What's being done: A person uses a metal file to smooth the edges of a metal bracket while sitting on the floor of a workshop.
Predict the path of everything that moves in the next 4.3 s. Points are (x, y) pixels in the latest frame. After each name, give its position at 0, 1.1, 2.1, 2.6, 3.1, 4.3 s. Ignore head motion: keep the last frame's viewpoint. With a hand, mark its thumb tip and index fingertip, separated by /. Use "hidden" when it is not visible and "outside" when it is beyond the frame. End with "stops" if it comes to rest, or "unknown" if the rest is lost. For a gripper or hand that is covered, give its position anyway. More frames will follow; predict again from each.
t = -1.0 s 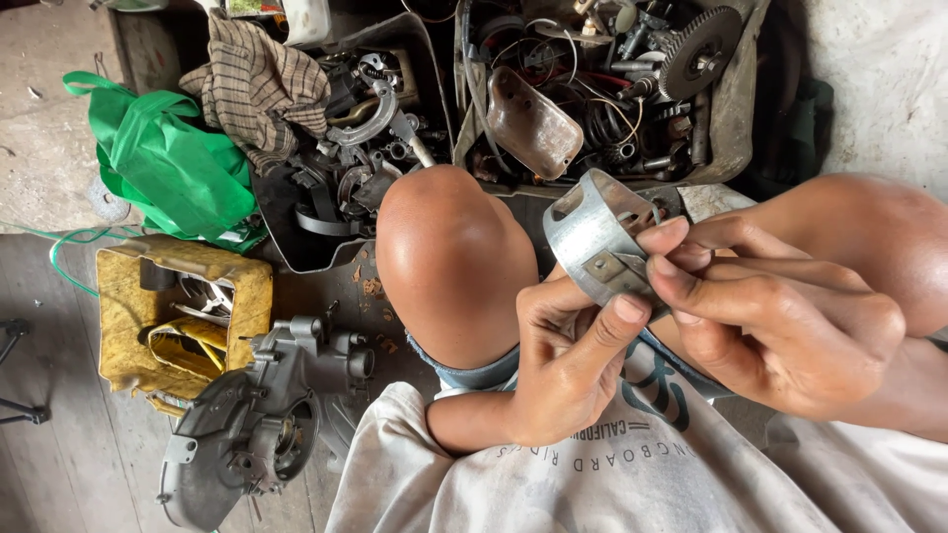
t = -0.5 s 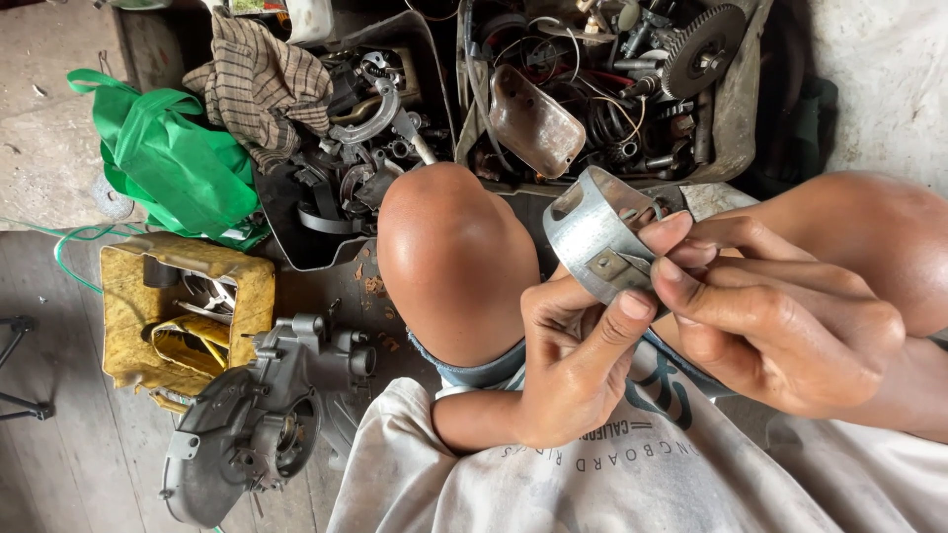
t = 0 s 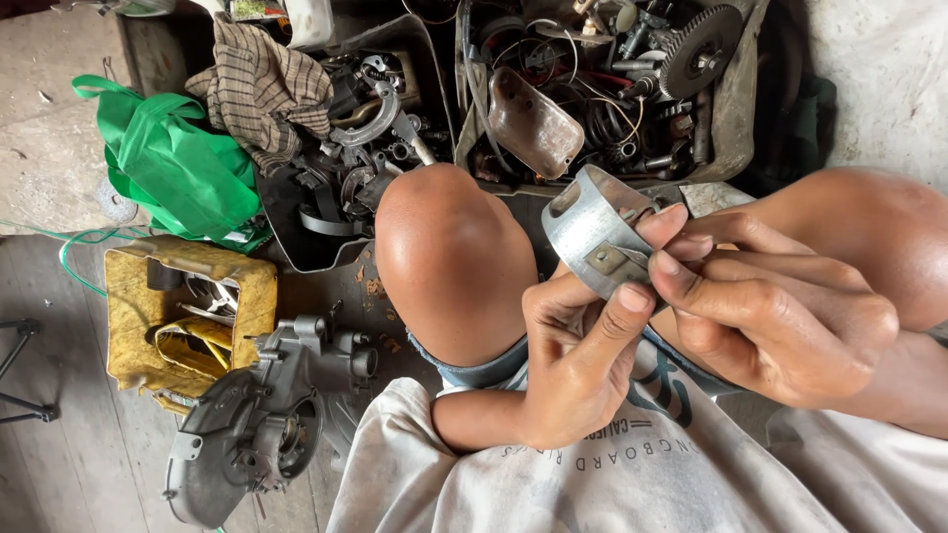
curved silver metal bracket: (597, 232) (604, 246) (597, 270) (634, 284) (666, 264) (605, 264)
flat metal file: hidden hidden hidden (843, 294) hidden (876, 91)
left hand: (644, 298)/(664, 269) (643, 312)/(664, 301) (658, 351)/(676, 290) (637, 325)/(691, 275) (639, 368)/(735, 273) (633, 372)/(661, 291)
right hand: (662, 284)/(677, 279) (667, 272)/(699, 268) (673, 358)/(679, 316) (860, 373)/(823, 315) (761, 245)/(796, 259) (914, 143)/(911, 181)

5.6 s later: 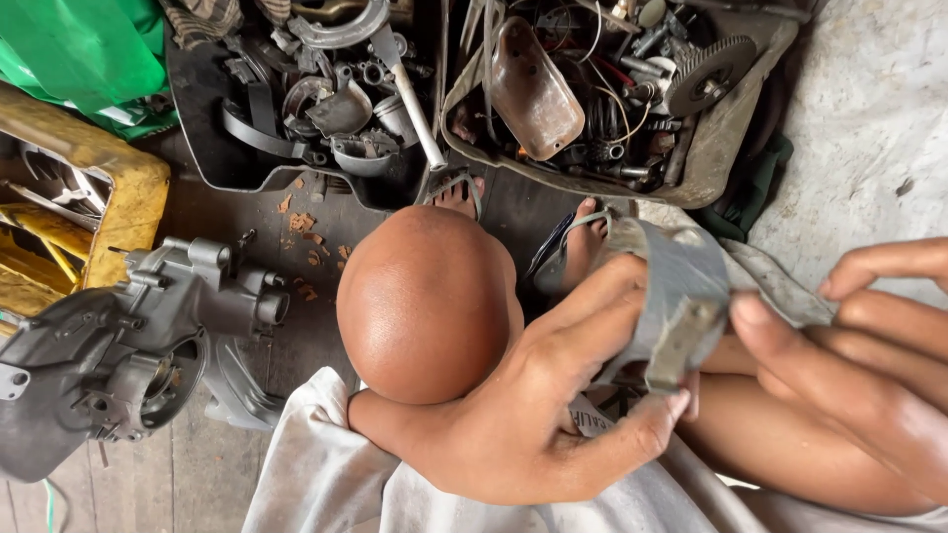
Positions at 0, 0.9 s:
left hand: (658, 402)/(687, 318) (680, 405)/(672, 359)
right hand: (754, 369)/(732, 328) (713, 400)/(705, 369)

